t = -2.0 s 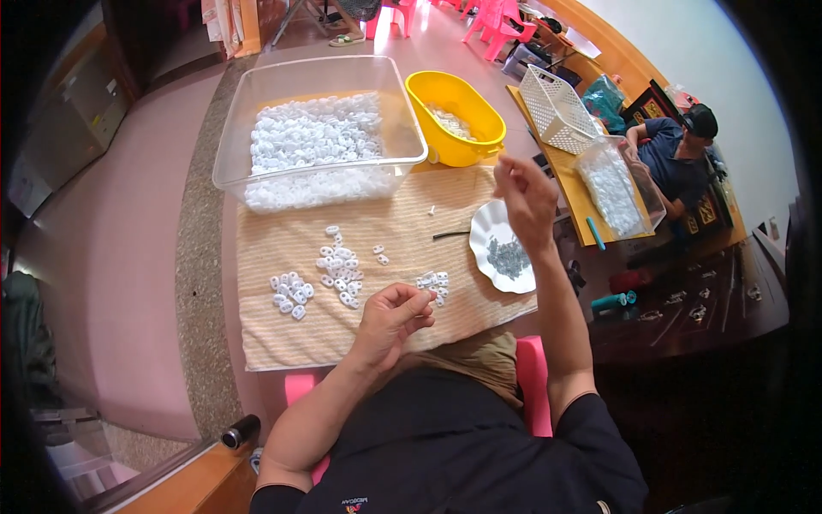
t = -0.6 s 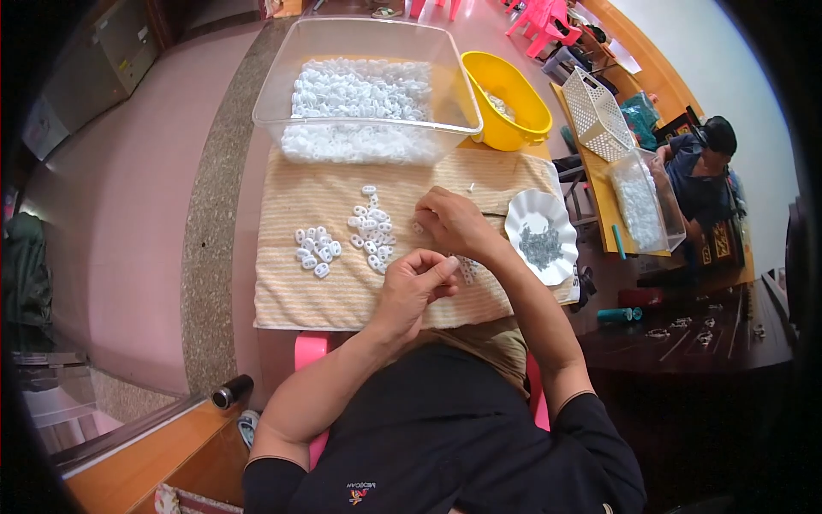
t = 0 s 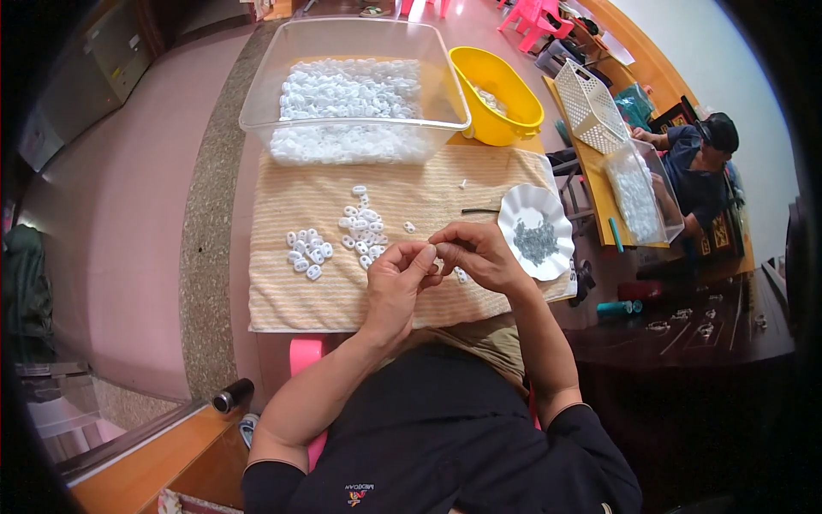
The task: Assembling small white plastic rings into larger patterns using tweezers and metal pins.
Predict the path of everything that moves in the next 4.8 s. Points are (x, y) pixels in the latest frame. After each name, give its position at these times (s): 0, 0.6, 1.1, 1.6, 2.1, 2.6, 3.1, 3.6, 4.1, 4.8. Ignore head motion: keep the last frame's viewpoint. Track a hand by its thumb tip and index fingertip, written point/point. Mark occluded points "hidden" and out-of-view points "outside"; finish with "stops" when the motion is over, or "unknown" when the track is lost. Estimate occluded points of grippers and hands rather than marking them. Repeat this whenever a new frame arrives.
small white plastic insert: (430, 247) (439, 255) (441, 253) (440, 257) (442, 258) (442, 259) stops
right hand: (440, 249)/(434, 243) (446, 249)/(441, 249) (479, 234)/(477, 230) (513, 232)/(510, 229) (534, 235)/(532, 233) (535, 235)/(535, 232) (529, 219)/(521, 208) (529, 216)/(523, 215) (523, 224)/(521, 219) (460, 263)/(456, 258)

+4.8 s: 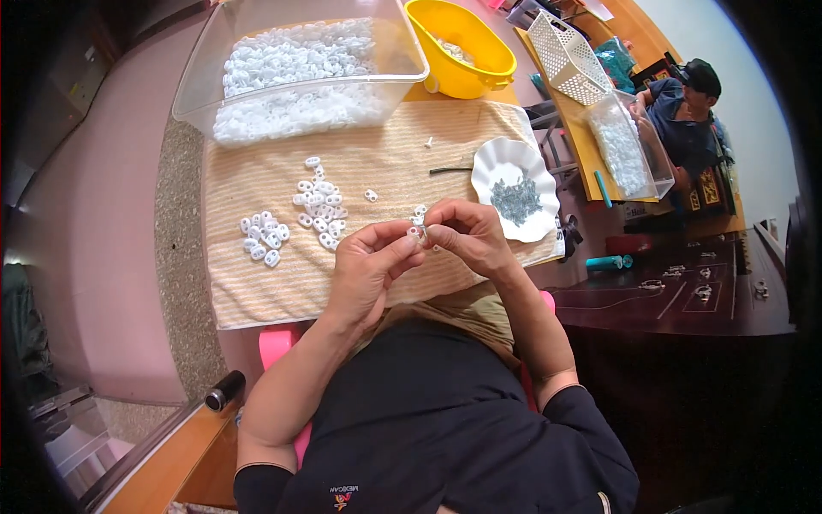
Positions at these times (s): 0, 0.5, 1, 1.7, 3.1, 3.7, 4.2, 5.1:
white oval plastic shell: (312, 161) (312, 161) (312, 161) (312, 161) (312, 161) (312, 161) (312, 161) (352, 166)
right hand: (431, 231)/(426, 226) (428, 237)/(424, 235) (427, 238)/(424, 237) (423, 236)/(419, 239) (431, 236)/(423, 238) (439, 221)/(434, 217) (381, 175)/(378, 169) (359, 172)/(358, 165)

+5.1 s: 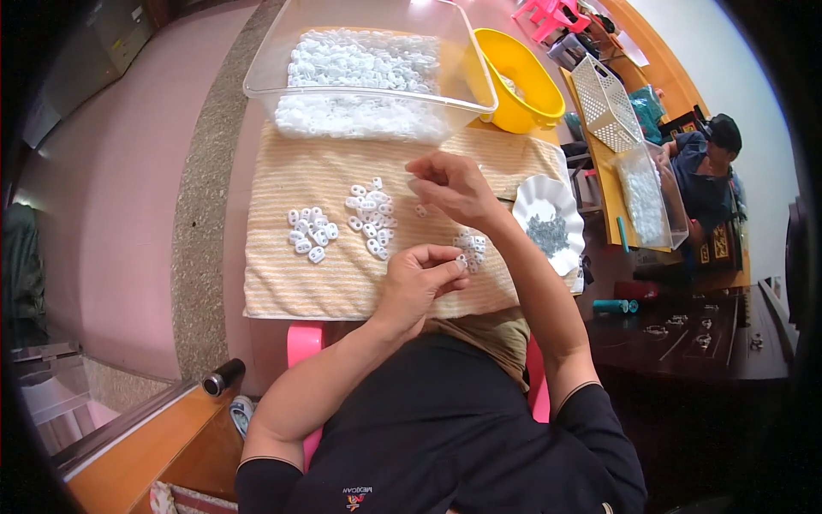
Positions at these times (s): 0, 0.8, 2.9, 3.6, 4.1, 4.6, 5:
white oval plastic shell: (411, 180) (478, 237) (472, 241) (463, 255) (462, 249) (465, 244) (467, 245)
left hand: (460, 263)/(461, 256) (450, 256)/(451, 248) stops
right hand: (413, 186)/(411, 179) (476, 247)/(471, 226) (473, 250)/(466, 233) (465, 255)/(457, 244) (464, 258)/(460, 241) (467, 251)/(458, 234) (470, 252)/(459, 233)

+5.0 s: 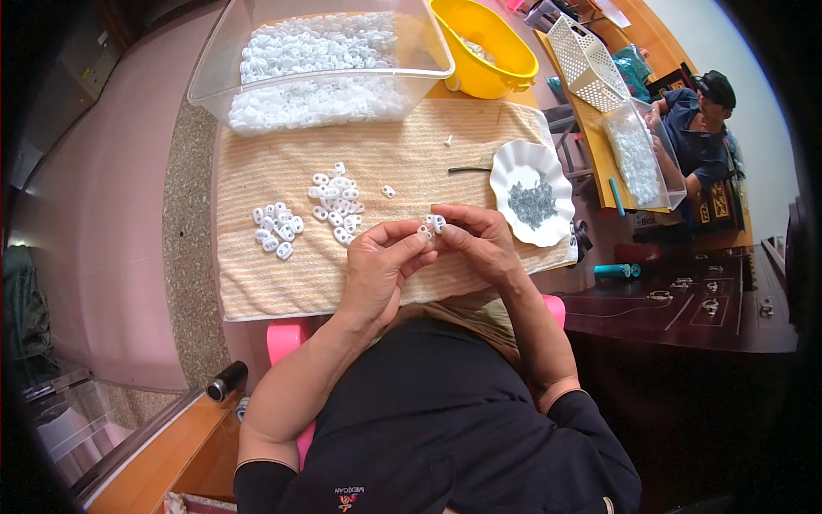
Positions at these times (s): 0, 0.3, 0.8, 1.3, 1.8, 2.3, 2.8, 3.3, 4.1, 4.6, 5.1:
small white plastic insert: (424, 231) (426, 232) (426, 233) (428, 235) (429, 236) (432, 232) (437, 237) (437, 242) hidden hidden hidden
white oval plastic shell: (439, 222) (441, 224) (440, 227) (437, 231) (437, 233) (439, 232) (444, 237) (444, 243) (449, 237) (462, 210) (461, 208)
left hand: (419, 236)/(419, 226) (421, 235)/(421, 228) (423, 238)/(423, 228) (426, 239)/(427, 230) (427, 241)/(427, 232) (426, 238)/(428, 229) (432, 241)/(430, 238) (436, 244)/(431, 247) (433, 238)/(432, 242) stops
right hand: (446, 230)/(433, 211) (447, 230)/(434, 212) (447, 232)/(434, 215) (446, 237)/(430, 220) (443, 240)/(430, 225) (445, 237)/(430, 221) (449, 244)/(433, 227) (450, 252)/(433, 235) (450, 245)/(447, 237) (467, 211)/(460, 201) (464, 212)/(460, 201)

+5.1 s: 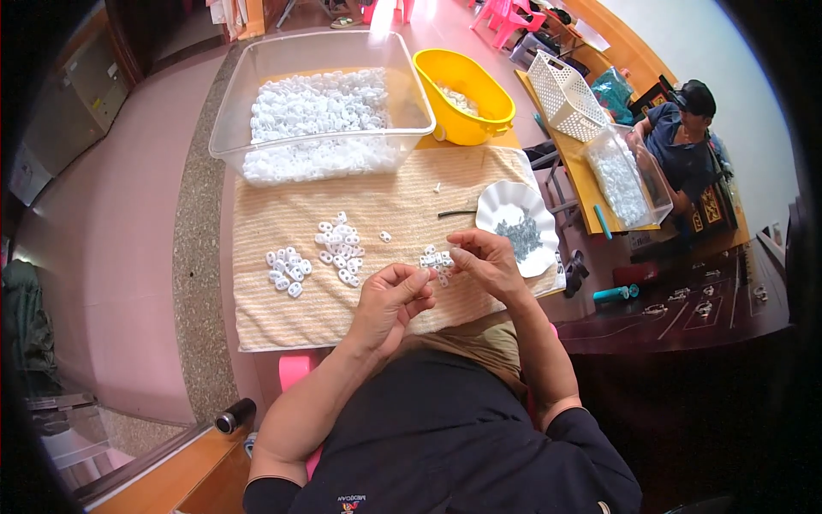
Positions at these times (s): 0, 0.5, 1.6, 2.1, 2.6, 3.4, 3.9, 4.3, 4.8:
small white plastic insert: (385, 236) (385, 236) hidden (416, 264) (424, 276) stops
right hand: (453, 251)/(449, 241) (491, 119)/(496, 103) (400, 239)/(400, 231) (425, 267)/(412, 260) (425, 261)/(416, 256) (516, 216)/(512, 207) (512, 219)/(507, 215) (511, 221)/(505, 216) (515, 223)/(515, 218)

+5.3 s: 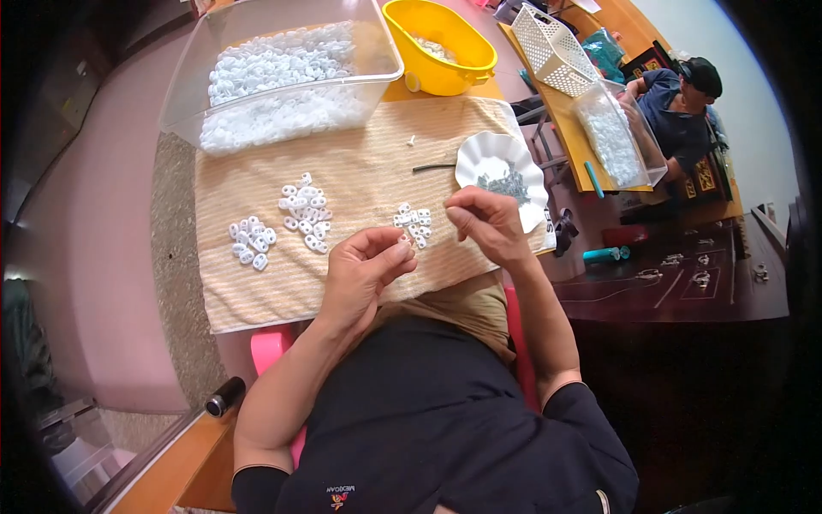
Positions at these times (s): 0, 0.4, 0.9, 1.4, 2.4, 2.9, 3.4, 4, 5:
tiny metal spring: (446, 208) (417, 235) (414, 239) (411, 241) (412, 244) (414, 243) (417, 243) (418, 242) hidden
right hand: (451, 212)/(447, 210) (423, 236)/(417, 234) (420, 237)/(413, 236) (417, 240)/(412, 242) (416, 246)/(414, 252) (420, 241)/(417, 248) (423, 240)/(416, 244) (428, 237)/(421, 239) (323, 195)/(323, 186)

